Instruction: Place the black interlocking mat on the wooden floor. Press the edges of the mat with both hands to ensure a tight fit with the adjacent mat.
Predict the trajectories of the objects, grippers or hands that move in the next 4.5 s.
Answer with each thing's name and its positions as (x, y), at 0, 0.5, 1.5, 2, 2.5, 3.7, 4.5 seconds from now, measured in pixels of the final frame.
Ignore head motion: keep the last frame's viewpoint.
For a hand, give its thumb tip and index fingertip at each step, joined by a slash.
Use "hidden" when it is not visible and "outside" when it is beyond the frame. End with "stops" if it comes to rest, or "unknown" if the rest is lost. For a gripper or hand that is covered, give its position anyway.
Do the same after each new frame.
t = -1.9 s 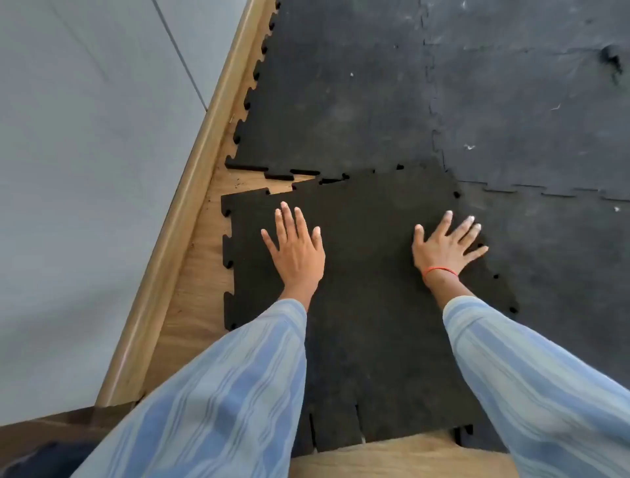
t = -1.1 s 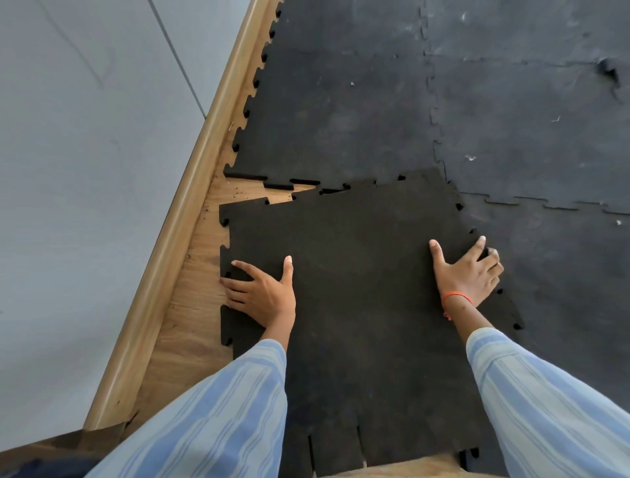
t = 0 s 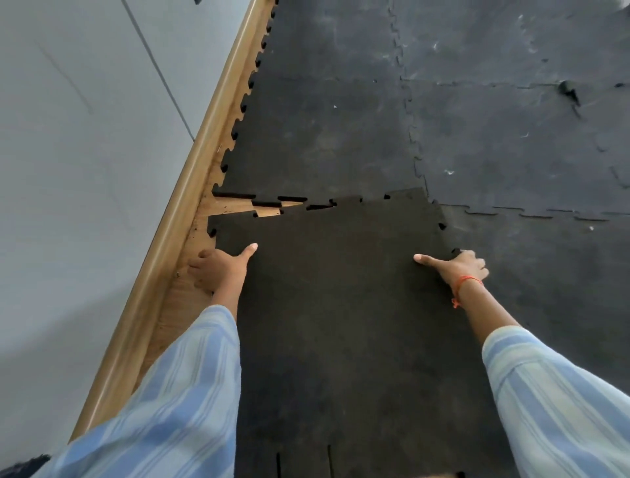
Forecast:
black interlocking mat tile: (340, 323) (333, 320) (329, 315) (326, 313) (320, 312) (314, 317) (311, 307)
left hand: (256, 245)/(206, 255) (226, 218)/(198, 230) (235, 224)/(200, 227) (235, 230)/(199, 230) (232, 232)/(199, 233) (374, 241)/(346, 193) (374, 242)/(345, 197)
right hand: (415, 251)/(463, 258) (434, 248)/(447, 257) (440, 253)/(440, 256) (436, 251)/(436, 254) (435, 254)/(434, 258) (412, 290)/(447, 277) (391, 230)/(404, 209)

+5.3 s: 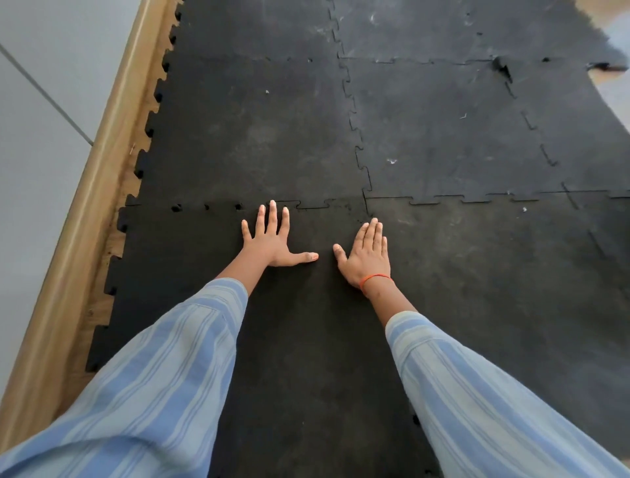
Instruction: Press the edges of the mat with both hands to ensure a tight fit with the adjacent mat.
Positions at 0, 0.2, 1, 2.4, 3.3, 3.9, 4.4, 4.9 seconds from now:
left hand: (318, 256)/(284, 209) (300, 255)/(256, 209) (286, 254)/(230, 206) (285, 307)/(248, 239) (287, 306)/(251, 240) (291, 295)/(251, 250) (312, 314)/(275, 278) (313, 314)/(276, 278)
right hand: (337, 245)/(368, 224) (349, 261)/(381, 238) (353, 290)/(392, 273) (355, 297)/(396, 275) (355, 265)/(379, 237) (352, 303)/(385, 279) (362, 340)/(401, 318) (366, 364)/(403, 340)

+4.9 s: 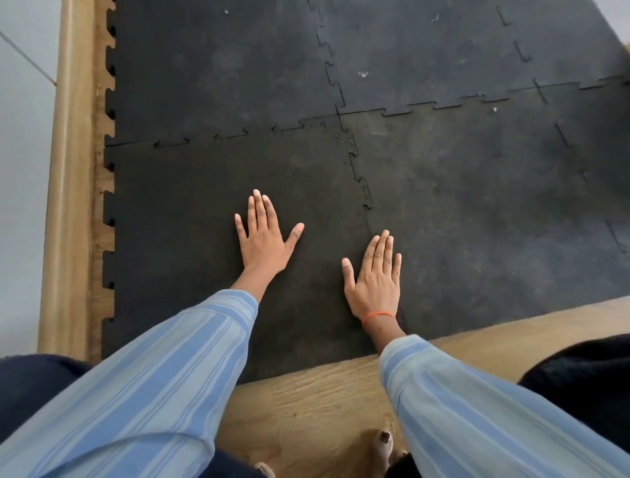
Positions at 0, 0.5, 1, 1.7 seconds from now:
left hand: (298, 225)/(261, 198) (298, 226)/(261, 199) (275, 202)/(238, 174) (223, 177)/(160, 147)
right hand: (348, 259)/(380, 236) (358, 277)/(391, 258) (320, 218)/(343, 193) (258, 190)/(283, 150)

